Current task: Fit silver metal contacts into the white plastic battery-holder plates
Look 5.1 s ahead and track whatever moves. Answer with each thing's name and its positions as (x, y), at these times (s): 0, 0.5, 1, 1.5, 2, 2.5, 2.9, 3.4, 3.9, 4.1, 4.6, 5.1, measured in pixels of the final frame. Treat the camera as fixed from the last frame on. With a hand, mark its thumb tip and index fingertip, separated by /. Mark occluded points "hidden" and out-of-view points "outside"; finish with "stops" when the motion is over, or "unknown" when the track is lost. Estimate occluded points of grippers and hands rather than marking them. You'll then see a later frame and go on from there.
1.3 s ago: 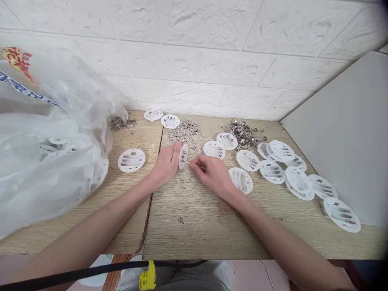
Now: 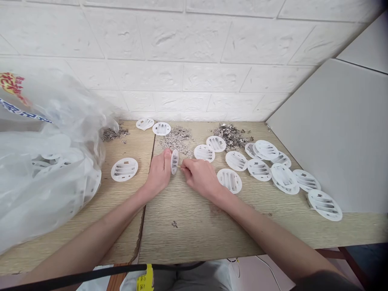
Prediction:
white plastic battery-holder plate: (175, 162) (178, 163) (178, 162) (178, 163) (175, 162) (183, 168) (185, 172) (181, 180) (178, 189) (180, 192) (180, 193) (180, 197)
thin wooden stick: (180, 166) (182, 166) (182, 167) (182, 167) (191, 155) (196, 167) (195, 176) (196, 168) (193, 166) (194, 165) (192, 166) (186, 177)
left hand: (170, 149)/(172, 162) (173, 150)/(174, 163) (173, 150)/(174, 163) (175, 150)/(174, 164) (161, 146)/(174, 148) (182, 165)/(176, 162) (181, 167)/(183, 168) (183, 169)/(182, 169) (183, 179)/(184, 177) (184, 181)/(184, 181) (184, 181)/(182, 181) (179, 181)/(178, 184)
right hand: (185, 168)/(185, 172) (186, 168)/(185, 171) (187, 169)/(187, 173) (187, 169)/(187, 173) (187, 157)/(186, 162) (192, 164)/(190, 165) (191, 168)/(193, 172) (188, 169)/(187, 171) (184, 179)/(184, 176) (185, 181)/(185, 177) (186, 181)/(187, 179) (184, 179)/(189, 184)

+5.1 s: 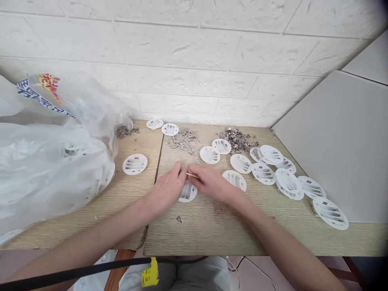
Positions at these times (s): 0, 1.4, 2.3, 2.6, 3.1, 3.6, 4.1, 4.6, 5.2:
white plastic battery-holder plate: (187, 191) (181, 165) (136, 165) (136, 160) stops
white plastic battery-holder plate: (210, 154) (210, 154) (210, 154) (210, 154) (210, 154) (210, 154) (198, 155) (199, 160) (194, 162)
thin wooden stick: (192, 175) (204, 165) hidden hidden hidden hidden hidden (221, 153) hidden
small silver metal contact: hidden hidden hidden hidden hidden hidden (234, 140) (205, 155) (209, 158)
left hand: (185, 179)/(184, 182) (177, 160)/(176, 158) (134, 153)/(141, 154) (135, 150)/(141, 147) (163, 150)/(161, 141) (209, 153)/(208, 143) (206, 148)/(200, 144) (202, 157)/(196, 147) (200, 154)/(199, 151)
right hand: (190, 177)/(194, 182) (202, 162)/(202, 161) (244, 147)/(238, 148) (246, 146)/(239, 143) (244, 146)/(237, 144) (238, 149)/(236, 151) (237, 143)/(231, 142) (205, 156)/(204, 156) (209, 152)/(209, 153)

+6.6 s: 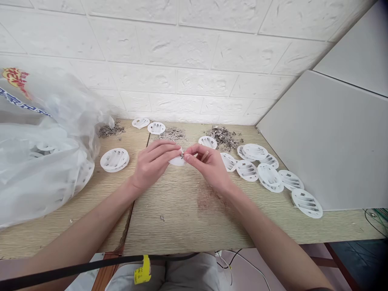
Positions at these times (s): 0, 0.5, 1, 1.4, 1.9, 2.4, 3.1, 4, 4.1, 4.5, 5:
white plastic battery-holder plate: (178, 158) (176, 158) (181, 158) (181, 160) (184, 162) (184, 168) (189, 155) (177, 151) (177, 151) (178, 153) (180, 155)
thin wooden stick: hidden hidden hidden hidden hidden hidden (211, 148) (185, 153) (185, 153) (185, 156) (185, 157)
small silver metal contact: (182, 154) (181, 155) (185, 153) (193, 144) (186, 153) hidden hidden hidden hidden hidden hidden
left hand: (173, 155)/(185, 154) (172, 153)/(183, 155) (175, 155)/(185, 158) (187, 158)/(186, 149) (191, 157)/(189, 153) (190, 157)/(187, 159) (187, 156)/(187, 144) (174, 141)/(179, 147) (174, 142)/(180, 147) (177, 144)/(179, 148) (183, 148)/(182, 145)
right hand: (183, 154)/(184, 156) (184, 157)/(185, 161) (186, 150)/(188, 155) (194, 144)/(196, 146) (188, 153)/(189, 155) (183, 158)/(192, 154) (192, 147)/(196, 146) (189, 156)/(185, 155) (188, 156)/(184, 156) (188, 158)/(184, 158) (187, 158)/(183, 161)

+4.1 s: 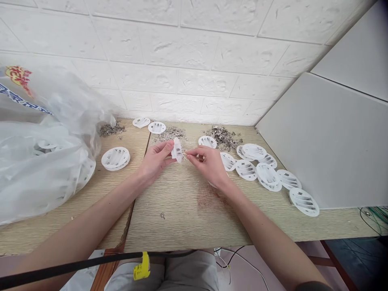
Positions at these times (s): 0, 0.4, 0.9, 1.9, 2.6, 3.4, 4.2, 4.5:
left hand: (174, 141)/(180, 146) (178, 143)/(180, 148) (183, 147)/(182, 144) (179, 145)/(182, 143) (179, 146)/(182, 143) (181, 148)/(182, 145) (175, 141)/(178, 141) (179, 145)/(182, 145)

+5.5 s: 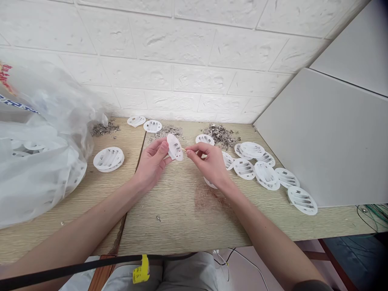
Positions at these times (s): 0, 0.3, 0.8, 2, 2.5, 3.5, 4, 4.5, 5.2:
white plastic battery-holder plate: (175, 147) (176, 149) (179, 155) (177, 148) (178, 148) (175, 151) (174, 146) (178, 150) (180, 151)
left hand: (167, 140)/(173, 140) (170, 142)/(174, 140) (179, 150)/(178, 143) (170, 144)/(172, 139) (173, 146)/(173, 139) (171, 145)/(180, 140) (166, 138)/(176, 137) (174, 144)/(176, 140) (181, 149)/(181, 139)

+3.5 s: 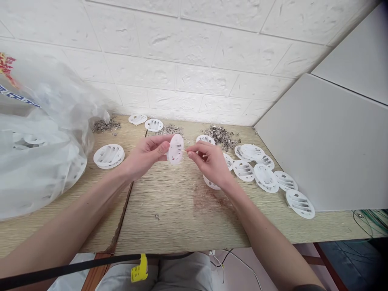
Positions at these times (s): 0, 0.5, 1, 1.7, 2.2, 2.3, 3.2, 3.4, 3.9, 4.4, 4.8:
white plastic battery-holder plate: (176, 150) (175, 145) (179, 149) (181, 150) (179, 146) (184, 148) (179, 156) (179, 155) (171, 161) (172, 168) (172, 176)
thin wooden stick: (185, 151) (186, 146) (184, 151) (185, 152) hidden hidden hidden hidden (174, 149) (175, 156) (174, 159)
left hand: (173, 144)/(181, 139) (168, 136)/(178, 136) (176, 143)/(177, 139) (183, 148)/(182, 139) (173, 142)/(179, 136) (179, 148)/(182, 137) (175, 157)/(170, 161) (176, 157)/(172, 160) (171, 155)/(171, 156) (170, 163)/(168, 166) (170, 166)/(168, 164)
right hand: (189, 152)/(184, 154) (191, 148)/(187, 149) (189, 151)/(184, 154) (188, 152)/(184, 155) (189, 143)/(186, 145) (188, 143)/(186, 146) (184, 158)/(187, 162) (183, 158)/(184, 156) (174, 158)/(176, 155) (175, 165)/(178, 164) (175, 165)/(178, 167)

